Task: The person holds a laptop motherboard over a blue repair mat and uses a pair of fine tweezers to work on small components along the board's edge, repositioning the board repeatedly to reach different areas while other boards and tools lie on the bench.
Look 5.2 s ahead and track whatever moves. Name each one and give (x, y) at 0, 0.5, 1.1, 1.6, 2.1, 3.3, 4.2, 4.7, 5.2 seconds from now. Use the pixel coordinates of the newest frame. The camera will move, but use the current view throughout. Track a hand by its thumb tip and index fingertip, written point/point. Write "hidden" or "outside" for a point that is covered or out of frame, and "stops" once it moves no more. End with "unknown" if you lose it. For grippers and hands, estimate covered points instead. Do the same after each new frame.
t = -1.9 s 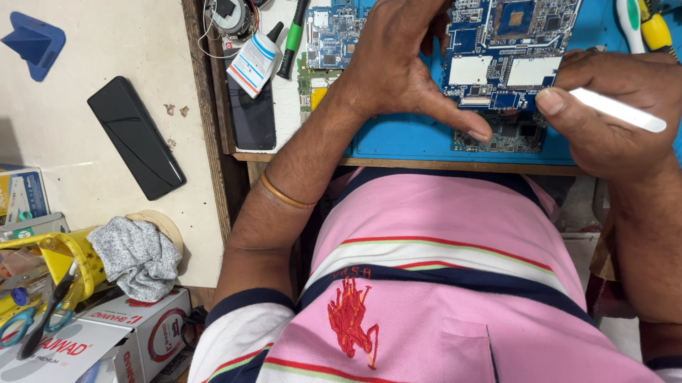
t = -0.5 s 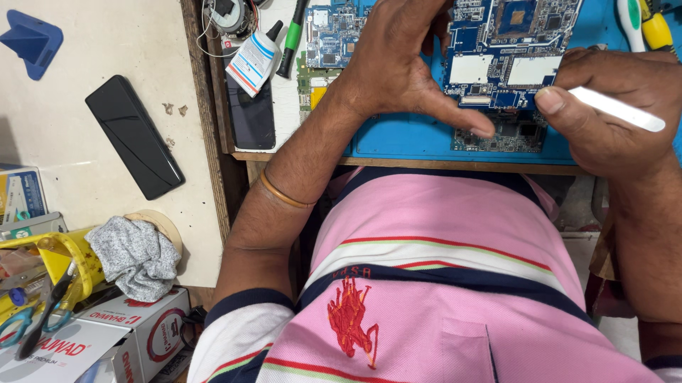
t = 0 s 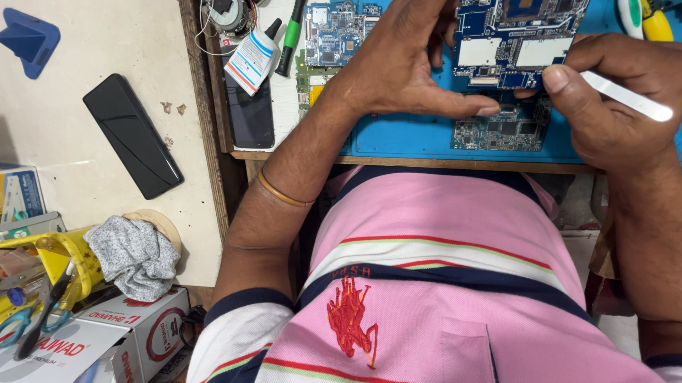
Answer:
blue L-shaped motherboard: (519, 23) (518, 23) (523, 19) (520, 19) (512, 19) outside outside (494, 1) (484, 8)
metal tweezers: (612, 90) (617, 88) (639, 76) (632, 79) (606, 86) (558, 76) (553, 82) (559, 91) (556, 94)
left hand: (477, 111)/outside (486, 68)/(478, 1) (491, 76)/(485, 10) (481, 69)/(476, 23) (478, 63)/(478, 30) (462, 66)/outside unknown
right hand: (549, 73)/(552, 85) (560, 69)/(554, 87) (570, 56)/(556, 81) (572, 62)/(560, 82) (547, 65)/(545, 83) (516, 66)/(502, 75) (508, 72)/(489, 73) (511, 80)/(497, 83) (512, 84)/(496, 93)

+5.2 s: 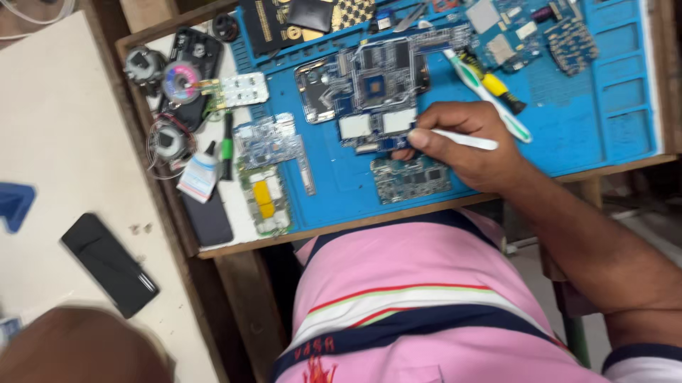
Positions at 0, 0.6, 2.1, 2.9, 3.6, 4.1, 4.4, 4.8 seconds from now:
blue L-shaped motherboard: (377, 89) (403, 62) (394, 83) (387, 94) (371, 92) (366, 97) (364, 92) (375, 99)
metal tweezers: (456, 137) (473, 122) (467, 130) (464, 135) (464, 99) (466, 113) (476, 103) (460, 118)
right hand: (419, 138)/(411, 146) (431, 115)/(424, 123) (427, 126)/(423, 130) (424, 134)/(422, 135) (440, 112)/(430, 90) (472, 120)/(438, 91) (475, 108)/(449, 79) (442, 121)/(437, 103)

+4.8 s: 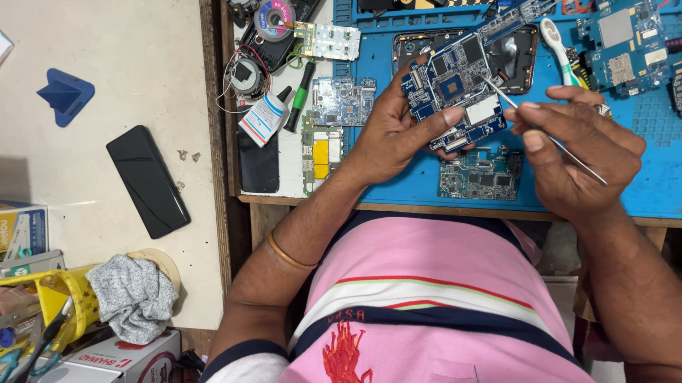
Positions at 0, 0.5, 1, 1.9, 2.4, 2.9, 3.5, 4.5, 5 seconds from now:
blue L-shaped motherboard: (454, 90) (457, 98) (456, 103) (445, 109) (454, 112) (459, 107) (458, 112) (452, 106) (456, 111)
metal tweezers: (545, 131) (552, 137) (555, 138) (561, 130) (567, 130) (547, 138) (557, 133) (591, 123) (584, 128)
left hand: (451, 116)/(441, 51) (453, 128)/(455, 74) (453, 133)/(458, 88) (428, 104)/(446, 111) (444, 114)/(452, 117) (455, 129)/(460, 119) (446, 118)/(459, 112) (442, 119)/(449, 117) (448, 132)/(457, 119)
right hand: (524, 130)/(525, 110) (526, 137)/(529, 117) (537, 134)/(536, 119) (543, 129)/(534, 116) (542, 126)/(542, 112) (527, 127)/(528, 118) (531, 127)/(534, 116) (570, 114)/(577, 104) (562, 122)/(570, 106)

